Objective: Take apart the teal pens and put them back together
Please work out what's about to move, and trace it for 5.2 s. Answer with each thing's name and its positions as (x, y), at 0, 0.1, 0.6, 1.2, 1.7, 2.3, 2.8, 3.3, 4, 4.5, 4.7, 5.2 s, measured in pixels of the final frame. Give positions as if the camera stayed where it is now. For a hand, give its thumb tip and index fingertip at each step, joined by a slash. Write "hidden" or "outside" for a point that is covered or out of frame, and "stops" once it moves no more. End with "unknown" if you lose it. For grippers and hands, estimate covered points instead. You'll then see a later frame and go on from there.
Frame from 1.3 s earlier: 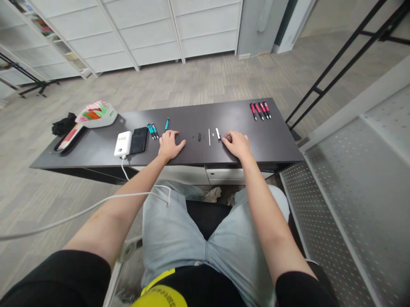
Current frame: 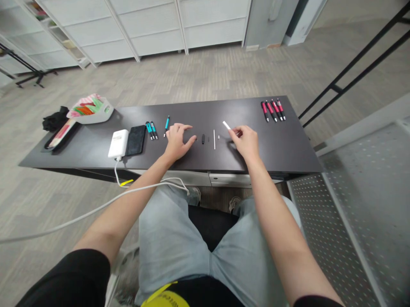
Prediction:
white pen barrel: (228, 127) (230, 124) (240, 114) (224, 121) (224, 123) (211, 118) (204, 119) (208, 119) (222, 122) (220, 121) stops
small white pen clicker piece: (218, 136) (218, 136) (218, 128) (218, 117) hidden hidden hidden hidden hidden hidden hidden hidden
white ink refill: (214, 140) (214, 140) (214, 140) (214, 140) (214, 140) (214, 140) (215, 140) (228, 131) (240, 106) (228, 112) stops
left hand: (193, 136)/(192, 128) (207, 134)/(205, 129) (220, 124)/(220, 125) (217, 118)/(220, 119) (218, 121)/(214, 121) (215, 117)/(210, 117) (211, 119)/(212, 113) (214, 121)/(214, 118) (232, 125)/(228, 122) (228, 122)/(226, 121) stops
right hand: (229, 131)/(231, 135) (231, 129)/(232, 133) (240, 119)/(242, 123) (223, 126)/(224, 125) (223, 126)/(224, 125) (210, 125)/(211, 125) (215, 140)/(220, 142) (225, 134)/(230, 134) (234, 107)/(242, 110) (224, 119)/(228, 119) (223, 120)/(229, 120) (220, 122)/(226, 121)

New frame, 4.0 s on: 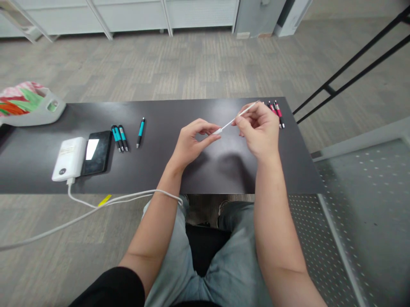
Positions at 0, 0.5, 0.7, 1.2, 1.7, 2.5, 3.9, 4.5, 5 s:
white pen barrel: (213, 134) (209, 132) (209, 133) (208, 133) (192, 121) (198, 130) (182, 118) (190, 126) (199, 132)
white ink refill: (237, 117) (221, 123) (220, 125) (219, 124) (191, 104) (206, 121) (183, 103) (197, 118) (208, 125)
small pen spring: (195, 151) (195, 151) (195, 151) (195, 151) (195, 151) (231, 113) (188, 93) (205, 111) hidden
black pen grip: (188, 151) (188, 151) (188, 151) (188, 151) (188, 151) hidden (188, 148) (220, 115) (221, 116)
left hand: (225, 137)/(220, 131) (220, 133)/(217, 130) (219, 134)/(217, 131) (221, 133)/(215, 132) (198, 117)/(194, 116) (206, 130)/(206, 126) (188, 116)/(184, 113) (198, 125)/(196, 124) (209, 132)/(205, 131)
right hand: (228, 114)/(238, 118) (215, 128)/(220, 128) (213, 130)/(220, 130) (210, 131)/(217, 130) (195, 151)/(201, 145) (226, 113)/(237, 112) (187, 155)/(188, 146) (218, 109)/(227, 106) (220, 110)/(229, 110)

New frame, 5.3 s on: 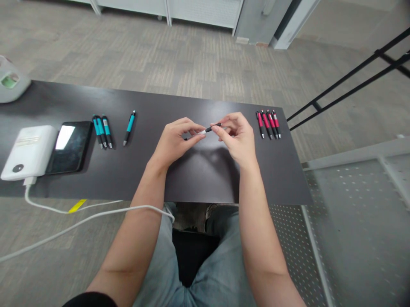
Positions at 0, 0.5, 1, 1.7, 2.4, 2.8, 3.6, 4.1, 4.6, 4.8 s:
white pen barrel: (196, 134) (196, 134) (195, 133) (197, 133) (196, 133) (197, 131) (197, 132) (200, 128) (204, 133) (205, 133)
left hand: (210, 136)/(204, 134) (209, 136)/(205, 133) (209, 135)/(205, 134) (207, 133)/(203, 135) (206, 133)/(204, 129) (204, 132)/(203, 133) (206, 132)/(205, 134) (206, 128)/(206, 128) (216, 132)/(211, 140) (216, 133)/(211, 135)
right hand: (206, 125)/(220, 124) (208, 122)/(223, 139) (207, 127)/(223, 141) (209, 123)/(222, 138) (208, 121)/(222, 139) (208, 123)/(221, 139) (209, 128)/(214, 129) (210, 116)/(219, 128) (212, 120)/(210, 123) (208, 120)/(213, 125)

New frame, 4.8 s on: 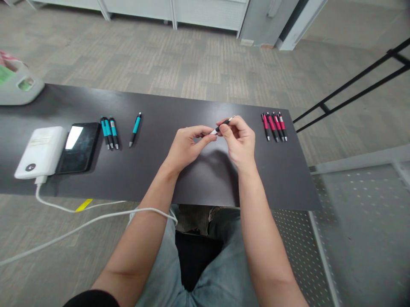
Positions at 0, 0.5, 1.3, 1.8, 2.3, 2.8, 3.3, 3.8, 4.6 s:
white pen barrel: (210, 135) (211, 134) (182, 115) (188, 124) (198, 136) (198, 136) (199, 137) (199, 137) (206, 134)
black pen grip: (222, 125) (222, 124) (187, 96) (201, 114) (215, 134) (215, 134) (215, 136) (215, 136) (220, 131)
silver pen tip cone: hidden hidden (178, 155) (201, 144) (225, 133) (224, 135) (223, 136) (223, 136) (229, 130)
left hand: (221, 136)/(216, 137) (222, 134)/(217, 141) (189, 110)/(193, 112) (198, 123)/(195, 124) (207, 138)/(206, 136) (209, 138)/(207, 137) (210, 139)/(207, 137) (211, 139)/(206, 137) (209, 133)/(208, 138)
right hand: (214, 122)/(217, 127) (221, 118)/(215, 117) (191, 136)/(195, 127) (201, 139)/(199, 140) (224, 133)/(226, 131) (221, 136)/(223, 134) (218, 130)/(226, 141) (215, 133)/(224, 140) (217, 126)/(227, 135)

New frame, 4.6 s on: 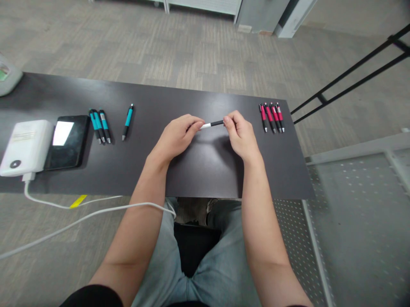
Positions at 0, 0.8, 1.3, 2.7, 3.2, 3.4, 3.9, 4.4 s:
white pen barrel: (202, 126) (206, 124) (207, 129) (254, 115) (259, 114) stops
black pen grip: (217, 123) (218, 116) (209, 120) (260, 123) hidden hidden hidden hidden
silver pen tip cone: (225, 121) (227, 111) (211, 113) hidden hidden hidden hidden hidden
left hand: (205, 125)/(204, 130) (210, 128)/(208, 128) (211, 134)/(204, 134) (203, 126)/(201, 128) stops
right hand: (214, 117)/(224, 127) (213, 115)/(217, 119) (202, 129)/(207, 130) (258, 125)/(258, 118) (260, 124)/(262, 124) (261, 123)/(260, 125) (261, 125)/(263, 126) (260, 125)/(266, 126)

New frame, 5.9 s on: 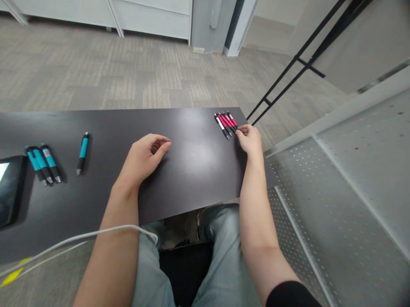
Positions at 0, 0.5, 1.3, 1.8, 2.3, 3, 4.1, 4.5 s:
left hand: (170, 144)/(170, 145) (170, 144)/(170, 145) (170, 144)/(170, 145) (171, 144)/(171, 145) (170, 144)/(170, 145) (171, 144)/(171, 145) (170, 143)/(170, 144) (118, 146)/(124, 138)
right hand: (237, 131)/(236, 131) (236, 132)/(234, 130) (236, 130)/(233, 129) (233, 130)/(232, 130) (223, 132)/(219, 129) (220, 132)/(218, 127) (231, 123)/(227, 120) (178, 142)/(175, 144)

